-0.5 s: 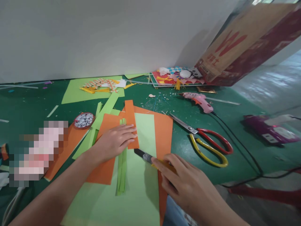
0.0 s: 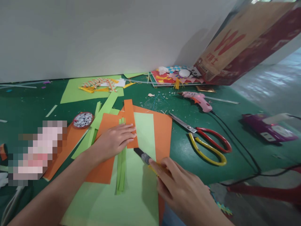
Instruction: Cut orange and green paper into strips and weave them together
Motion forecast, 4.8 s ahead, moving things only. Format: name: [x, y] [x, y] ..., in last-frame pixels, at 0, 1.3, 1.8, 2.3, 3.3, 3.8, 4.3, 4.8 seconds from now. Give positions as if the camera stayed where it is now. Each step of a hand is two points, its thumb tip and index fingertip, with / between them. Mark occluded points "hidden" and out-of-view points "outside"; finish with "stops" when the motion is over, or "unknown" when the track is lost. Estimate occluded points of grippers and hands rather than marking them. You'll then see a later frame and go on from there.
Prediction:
yellow utility knife: [154, 165] [156, 162] [155, 160] [153, 146] [153, 149] [153, 141] [154, 151] [153, 143]
orange paper strip: [130, 122] [132, 127] [132, 127] [132, 127] [134, 134] [134, 134] [135, 145] [134, 146]
left hand: [132, 138]/[136, 137] [136, 144]/[139, 142] [140, 152]/[139, 133] [140, 153]/[138, 132] [142, 152]/[140, 129] [142, 153]/[140, 129] [141, 146]/[140, 133] [141, 147]/[139, 129]
right hand: [163, 174]/[151, 161] [163, 168]/[152, 156] [164, 165]/[152, 154] [161, 151]/[150, 142] [163, 156]/[152, 146] [160, 147]/[150, 137] [163, 159]/[152, 148] [162, 149]/[151, 140]

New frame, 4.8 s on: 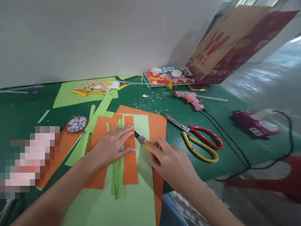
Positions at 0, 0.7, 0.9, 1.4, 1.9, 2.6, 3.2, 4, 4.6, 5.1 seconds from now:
yellow utility knife: [148, 145] [149, 148] [149, 147] [147, 138] [146, 134] [155, 125] [162, 131] stops
orange paper strip: [130, 148] [129, 158] [129, 159] [129, 158] [129, 158] [129, 159] [128, 158] [116, 128] [110, 133] [109, 133]
left hand: [136, 150]/[134, 131] [137, 150]/[136, 136] [137, 153]/[135, 131] [137, 153]/[135, 131] [137, 153]/[135, 131] [135, 147]/[134, 130] [130, 140]/[129, 127] [118, 130]/[125, 141] [113, 133]/[118, 143] [116, 133]/[117, 143]
right hand: [156, 151]/[146, 142] [158, 155]/[147, 145] [157, 153]/[147, 144] [153, 143]/[144, 135] [150, 139]/[142, 131] [150, 133]/[147, 124] [134, 186]/[128, 177] [114, 106]/[109, 111] [110, 132]/[106, 128] [108, 125]/[108, 125]

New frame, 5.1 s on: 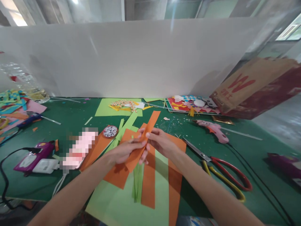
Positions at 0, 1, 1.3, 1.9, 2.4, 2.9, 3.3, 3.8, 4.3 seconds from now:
orange paper strip: [143, 141] [144, 141] [145, 142] [146, 145] [145, 145] [144, 144] [143, 144] [142, 146] [141, 152]
left hand: [149, 141]/[148, 149] [153, 147]/[150, 154] [150, 147]/[150, 150] [152, 153]/[150, 152] [150, 148]/[148, 151] [149, 140]/[151, 150] [150, 140]/[152, 147] [151, 143]/[151, 152] [154, 144]/[152, 153]
right hand: [145, 134]/[142, 135] [143, 131]/[143, 134] [155, 123]/[151, 121] [150, 136]/[144, 136] [148, 137]/[143, 139] [150, 137]/[141, 135] [146, 136]/[142, 136] [145, 133]/[143, 138] [143, 135]/[144, 139]

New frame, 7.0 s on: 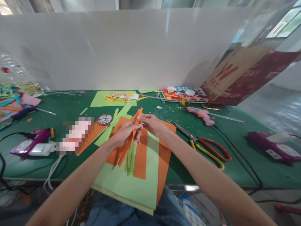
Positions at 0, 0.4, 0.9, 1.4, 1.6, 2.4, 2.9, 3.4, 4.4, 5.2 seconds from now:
orange paper strip: [130, 135] [130, 136] [130, 137] [132, 137] [132, 136] [130, 138] [131, 140] [131, 140] [133, 137] [136, 129]
right hand: [136, 117]/[138, 122] [135, 118]/[138, 121] [137, 117]/[140, 120] [140, 114]/[140, 115] [139, 115]/[141, 116] [138, 116]/[139, 119] [137, 118]/[138, 119] [138, 115]/[138, 118] [137, 116]/[142, 119] [138, 116]/[142, 119]

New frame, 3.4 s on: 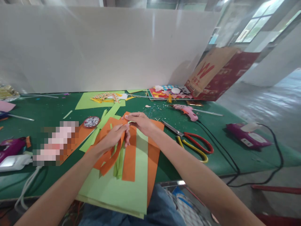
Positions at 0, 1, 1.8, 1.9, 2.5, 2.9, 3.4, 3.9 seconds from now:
orange paper strip: [119, 143] [120, 140] [123, 131] [123, 130] [123, 128] [123, 127] [125, 123] [127, 120]

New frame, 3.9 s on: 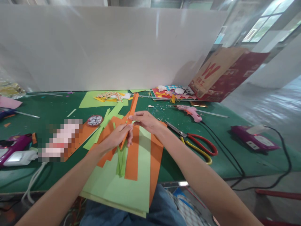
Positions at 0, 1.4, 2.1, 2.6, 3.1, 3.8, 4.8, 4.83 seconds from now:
orange paper strip: [130, 119] [131, 118] [131, 118] [130, 117] [133, 115] [133, 111] [140, 105] [139, 105]
left hand: [134, 125]/[130, 135] [135, 126]/[131, 135] [136, 126]/[131, 136] [134, 127]/[130, 135] [136, 127]/[131, 135] [135, 126]/[131, 135] [78, 128]/[66, 114] [77, 129]/[65, 115]
right hand: [127, 120]/[133, 121] [127, 121]/[134, 123] [127, 121]/[135, 123] [127, 122]/[132, 123] [128, 119]/[136, 122] [129, 119]/[136, 121] [134, 109]/[138, 112] [134, 109]/[138, 112]

